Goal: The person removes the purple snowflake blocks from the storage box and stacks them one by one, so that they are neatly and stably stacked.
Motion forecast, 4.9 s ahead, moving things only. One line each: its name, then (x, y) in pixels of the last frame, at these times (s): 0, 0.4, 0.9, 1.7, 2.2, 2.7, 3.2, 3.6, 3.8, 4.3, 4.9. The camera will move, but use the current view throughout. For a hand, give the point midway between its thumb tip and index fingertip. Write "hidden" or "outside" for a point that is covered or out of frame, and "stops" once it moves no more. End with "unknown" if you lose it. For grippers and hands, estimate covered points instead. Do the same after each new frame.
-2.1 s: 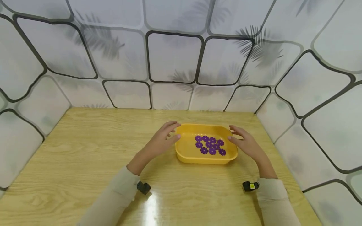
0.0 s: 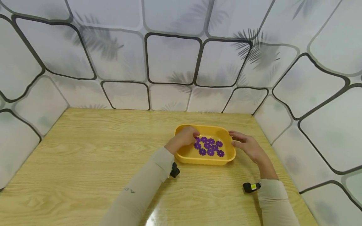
purple snowflake block: (197, 140) (197, 140) (198, 141) (198, 142) (198, 140) (202, 135) (204, 132) (193, 131) (183, 134) (154, 143) (140, 153)
left hand: (197, 137) (197, 138) (199, 141) (198, 144) (200, 141) (203, 137) (205, 132) (195, 130) (184, 134) (155, 143) (142, 152)

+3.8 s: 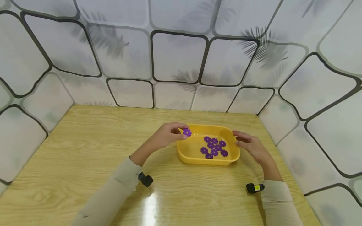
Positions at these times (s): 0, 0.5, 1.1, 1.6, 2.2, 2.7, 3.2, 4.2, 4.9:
purple snowflake block: (187, 132) (157, 142) (144, 151) stops
left hand: (188, 132) (159, 141) (146, 150) (145, 149) (167, 138) (189, 137) (204, 142) (206, 151) (208, 150)

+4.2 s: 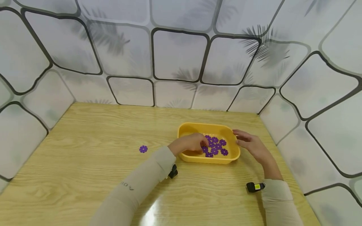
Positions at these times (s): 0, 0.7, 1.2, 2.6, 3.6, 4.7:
purple snowflake block: (205, 149) (207, 147) (208, 142) (166, 136) (145, 145) (144, 148)
left hand: (206, 150) (208, 149) (209, 143) (168, 138) (146, 146) (146, 147)

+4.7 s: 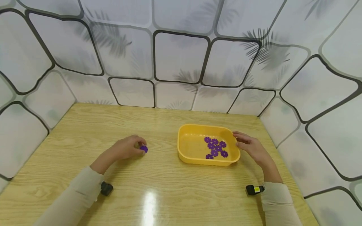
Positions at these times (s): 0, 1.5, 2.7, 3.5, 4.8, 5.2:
purple snowflake block: (209, 156) (209, 156) (209, 154) (207, 150) (210, 146) (199, 134)
left hand: (146, 148) (210, 154) (210, 155) (209, 152) (210, 148) (199, 136)

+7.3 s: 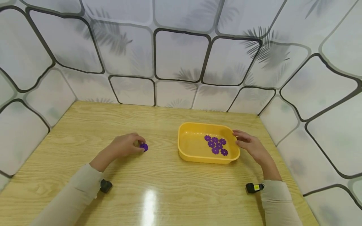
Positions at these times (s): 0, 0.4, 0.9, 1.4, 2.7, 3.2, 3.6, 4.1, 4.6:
purple snowflake block: (215, 150) (215, 150) (215, 150) (215, 150) (213, 150) (213, 144) (206, 137) (182, 133) (156, 138)
left hand: (145, 147) (156, 137) (185, 132) (207, 142) (216, 153) (216, 147) (207, 138) (184, 135) (159, 139)

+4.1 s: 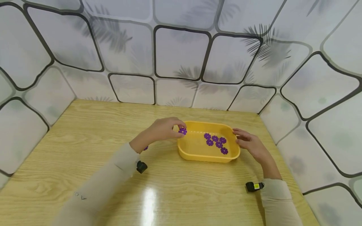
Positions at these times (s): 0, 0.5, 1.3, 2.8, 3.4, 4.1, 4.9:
purple snowflake block: (183, 131) (156, 136) (144, 144) stops
left hand: (185, 133) (159, 138) (145, 145) (184, 125) (207, 128) (210, 141) (211, 144)

